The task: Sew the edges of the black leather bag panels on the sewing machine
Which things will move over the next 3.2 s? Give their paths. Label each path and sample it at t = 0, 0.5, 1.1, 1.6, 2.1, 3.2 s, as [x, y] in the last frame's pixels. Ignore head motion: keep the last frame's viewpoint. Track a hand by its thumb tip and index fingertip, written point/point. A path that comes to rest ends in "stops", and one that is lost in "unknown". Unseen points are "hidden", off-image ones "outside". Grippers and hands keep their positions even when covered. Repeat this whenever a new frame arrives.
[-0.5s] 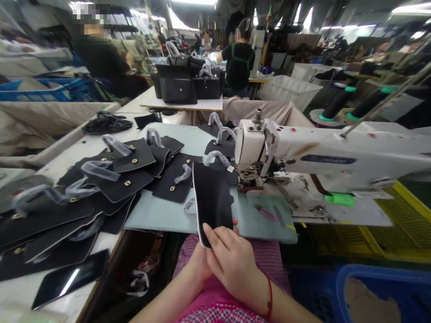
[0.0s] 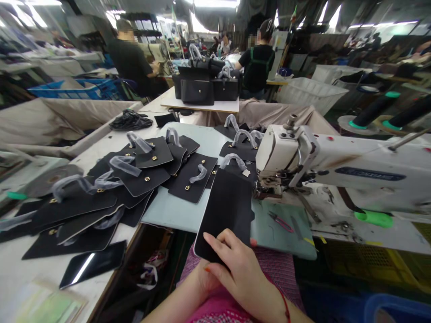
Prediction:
black leather bag panel with wrapped handle and gold fittings: [226, 214] [229, 214] [228, 269] [237, 260] [236, 250] [236, 241]
right hand: [208, 263]/[202, 234] [218, 237]/[215, 236] [251, 283]/[251, 294] [272, 219]/[255, 212] [246, 220]/[241, 221] [242, 222]/[237, 233]

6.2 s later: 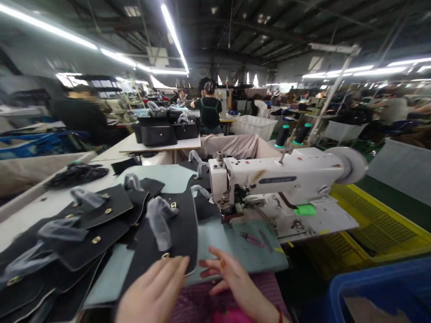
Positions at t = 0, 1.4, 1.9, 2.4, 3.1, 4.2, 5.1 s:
black leather bag panel with wrapped handle and gold fittings: hidden [203, 206] [204, 209] [205, 209] [202, 206] [192, 200] [193, 235]
right hand: [218, 262]/[208, 254] [220, 217]/[215, 226] [220, 217]/[215, 227] [218, 218]/[215, 228] [219, 215]/[213, 226] [219, 214]/[216, 226] [246, 236]/[246, 232]

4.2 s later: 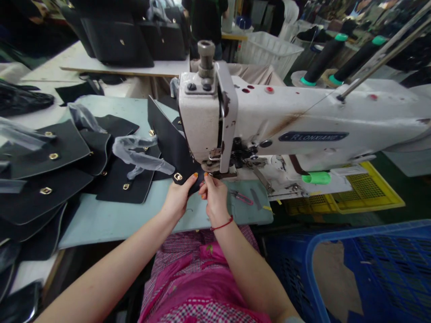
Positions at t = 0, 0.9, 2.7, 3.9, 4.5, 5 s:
black leather bag panel with wrapped handle and gold fittings: [172, 150] [174, 190] [174, 190] [168, 194] [166, 186] [166, 188]
black leather bag panel with wrapped handle and white tag: [159, 169] [159, 169] hidden [170, 96] stops
pink thread snips: [242, 198] [240, 197] [239, 199] [251, 192] stops
left hand: [198, 176]/[197, 176] [214, 222]/[223, 221] unknown
right hand: [206, 173]/[202, 186] [238, 195]/[237, 191] [241, 203]/[238, 197] [211, 183]/[214, 196] [211, 185]/[216, 198] [212, 193]/[208, 203]

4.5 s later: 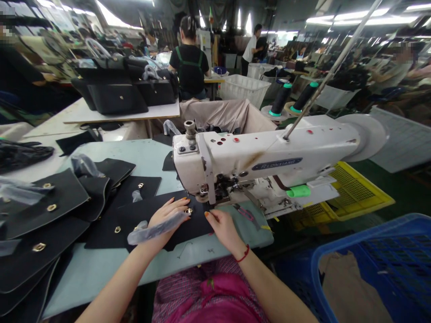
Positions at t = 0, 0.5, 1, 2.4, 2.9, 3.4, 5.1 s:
black leather bag panel with wrapped handle and gold fittings: [163, 221] [163, 223] [163, 222] [163, 215] [164, 212] [166, 206] [157, 215]
left hand: [185, 218]/[187, 210] [185, 215]/[187, 205] [184, 213]/[187, 205] [183, 204]/[184, 202] [184, 198]/[180, 195] unknown
right hand: [206, 213]/[212, 225] [208, 222]/[205, 232] [207, 221]/[204, 232] [206, 213]/[204, 228] [204, 205]/[203, 219] [202, 200]/[200, 213] [203, 214]/[200, 225]

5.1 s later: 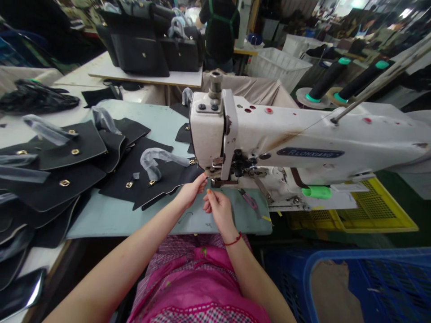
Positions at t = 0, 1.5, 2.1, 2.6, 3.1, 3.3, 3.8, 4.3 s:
black leather bag panel with wrapped handle and gold fittings: [165, 181] [175, 216] [205, 225] [202, 233] [201, 233] [203, 237] [203, 228] [202, 212]
left hand: [208, 173]/[204, 184] [210, 179]/[217, 172] [212, 179]/[214, 176] [197, 209]/[200, 202] [201, 208]/[203, 199] [203, 206]/[205, 203] [203, 197]/[204, 195] [205, 184]/[205, 183]
right hand: [209, 190]/[204, 200] [201, 182]/[202, 195] [207, 186]/[208, 195] [206, 215]/[206, 212] [210, 221]/[209, 226] [211, 220]/[208, 222] [210, 210]/[207, 211] [209, 196]/[207, 198]

